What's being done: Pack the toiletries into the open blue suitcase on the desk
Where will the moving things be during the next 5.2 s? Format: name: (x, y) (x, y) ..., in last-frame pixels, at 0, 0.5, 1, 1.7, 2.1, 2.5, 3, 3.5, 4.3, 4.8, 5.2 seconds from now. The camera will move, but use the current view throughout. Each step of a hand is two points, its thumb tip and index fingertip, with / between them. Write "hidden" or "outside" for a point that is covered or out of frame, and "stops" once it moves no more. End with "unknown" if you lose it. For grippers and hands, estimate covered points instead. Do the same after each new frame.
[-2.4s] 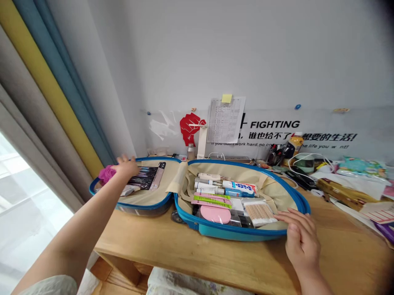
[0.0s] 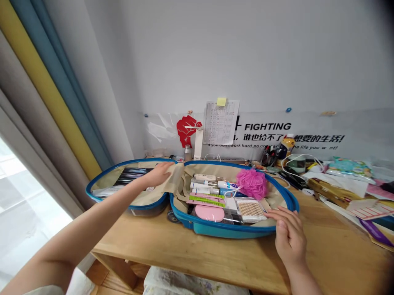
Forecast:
white soft packet of wipes: (108, 192) (101, 192) (157, 159) (232, 186) stops
black toothbrush multipack: (132, 175) (132, 175) (132, 175) (132, 175) (132, 175) (132, 175) (139, 178) (135, 174) (208, 185) (210, 190) (204, 191)
left hand: (172, 173)/(174, 164) (135, 185)/(131, 181) (152, 161)/(154, 159) (236, 201)/(239, 193) (241, 205)/(241, 195) (179, 164)/(181, 155) (138, 193)/(143, 171) (136, 181)/(145, 172) (189, 188)/(202, 188) (193, 191)/(205, 194) (187, 194)/(201, 193)

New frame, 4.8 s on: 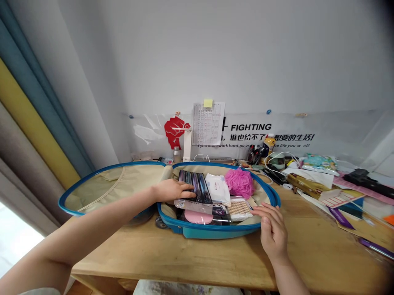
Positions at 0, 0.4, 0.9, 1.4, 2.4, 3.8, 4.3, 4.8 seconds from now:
black toothbrush multipack: (197, 193) (191, 194) (191, 191) (189, 192) (189, 192) hidden (144, 183) (145, 186)
open blue suitcase: (177, 200) (177, 200) (177, 200) (177, 200) (182, 199) (199, 194) stops
left hand: (182, 193)/(194, 196) (176, 197)/(190, 195) (201, 209)/(198, 190) (165, 194)/(168, 184) (157, 219)/(164, 217) (126, 220)/(131, 206) stops
right hand: (264, 217)/(250, 212) (264, 217)/(250, 212) (264, 217)/(250, 212) (264, 217)/(251, 213) (261, 200)/(255, 197) unknown

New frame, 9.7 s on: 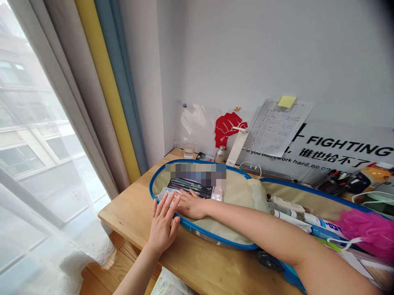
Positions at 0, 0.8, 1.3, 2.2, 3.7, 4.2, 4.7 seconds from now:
white soft packet of wipes: (169, 197) (179, 199) stops
slim pink and green packet: (308, 238) (308, 238) (308, 238) (291, 198) (223, 207) stops
right hand: (173, 208)/(169, 196) (317, 209)/(307, 206) (320, 242)/(308, 238) (290, 204)/(278, 194) unknown

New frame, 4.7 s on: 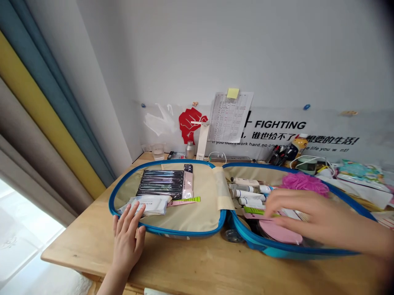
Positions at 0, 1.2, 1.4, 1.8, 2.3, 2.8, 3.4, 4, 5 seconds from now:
slim pink and green packet: (257, 211) (242, 182) (198, 197) (178, 207) stops
slim pink and green packet: (256, 216) (256, 216) (256, 216) (256, 216) (256, 216) (256, 216) (260, 217) (214, 193) (179, 204)
right hand: (265, 212)/(264, 211) (246, 184)/(242, 183) (204, 197)/(201, 195) (183, 203)/(179, 204) (186, 208)/(178, 208) (221, 184)/(217, 185) (271, 220)/(264, 218) (225, 194)/(219, 192) (189, 208)/(179, 208)

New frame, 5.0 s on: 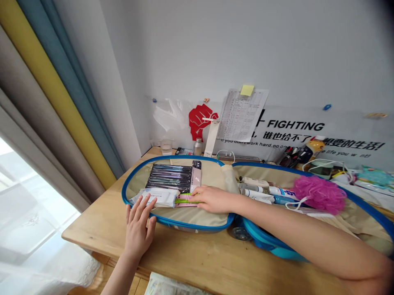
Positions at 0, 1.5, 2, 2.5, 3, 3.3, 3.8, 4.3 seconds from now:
pink oval case: hidden (287, 226) (290, 210) (204, 195) (187, 201) stops
right hand: (198, 203)/(188, 202) (295, 245)/(275, 210) (292, 220)/(275, 196) (211, 206)/(203, 190) (190, 211)/(186, 197) (184, 211)/(182, 198) (269, 169)/(270, 165) (304, 186)/(307, 179)

